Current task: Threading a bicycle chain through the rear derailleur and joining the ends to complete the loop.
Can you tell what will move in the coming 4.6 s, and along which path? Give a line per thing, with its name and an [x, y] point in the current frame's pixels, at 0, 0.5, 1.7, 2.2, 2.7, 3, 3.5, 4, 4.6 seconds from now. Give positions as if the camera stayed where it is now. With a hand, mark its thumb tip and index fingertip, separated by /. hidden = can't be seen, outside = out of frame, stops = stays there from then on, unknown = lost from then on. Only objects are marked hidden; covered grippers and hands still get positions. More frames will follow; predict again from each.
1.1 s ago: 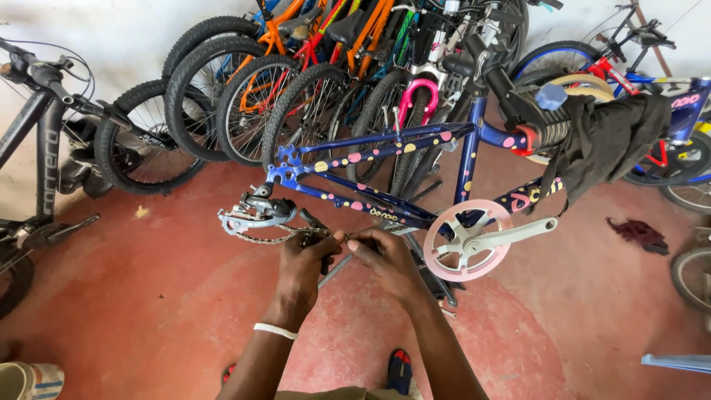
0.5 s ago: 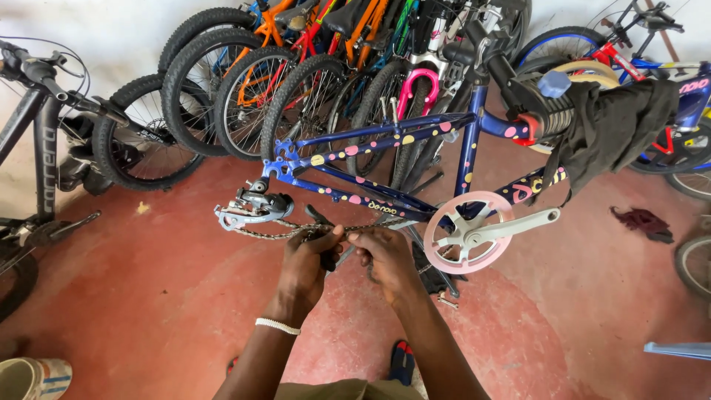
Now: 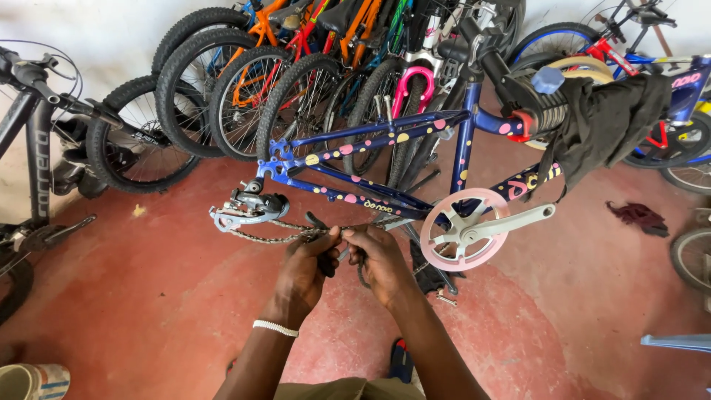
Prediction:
bicycle chain: [320, 230] [326, 227] [329, 224] [328, 235] [323, 289] [310, 271] [307, 294] [310, 279] [286, 282]
black chain breaker tool: [319, 231] [316, 223] [316, 221] [312, 238] [291, 299] [226, 276] [203, 227] [174, 179] hidden
left hand: [336, 229]/[333, 240] [347, 226]/[336, 235] [345, 222]/[342, 236] [337, 245]/[330, 251] [300, 284]/[307, 301] [242, 262]/[242, 274] [238, 218]/[223, 225] [212, 180]/[200, 179] [293, 183]/[305, 191]
right hand: [347, 233]/[344, 236] [350, 241]/[349, 238] [356, 226]/[355, 231] [347, 252]/[351, 257] [337, 287]/[337, 286] [328, 273]/[324, 265] [336, 207]/[326, 198] [336, 202]/[334, 199] [327, 199]/[329, 203]

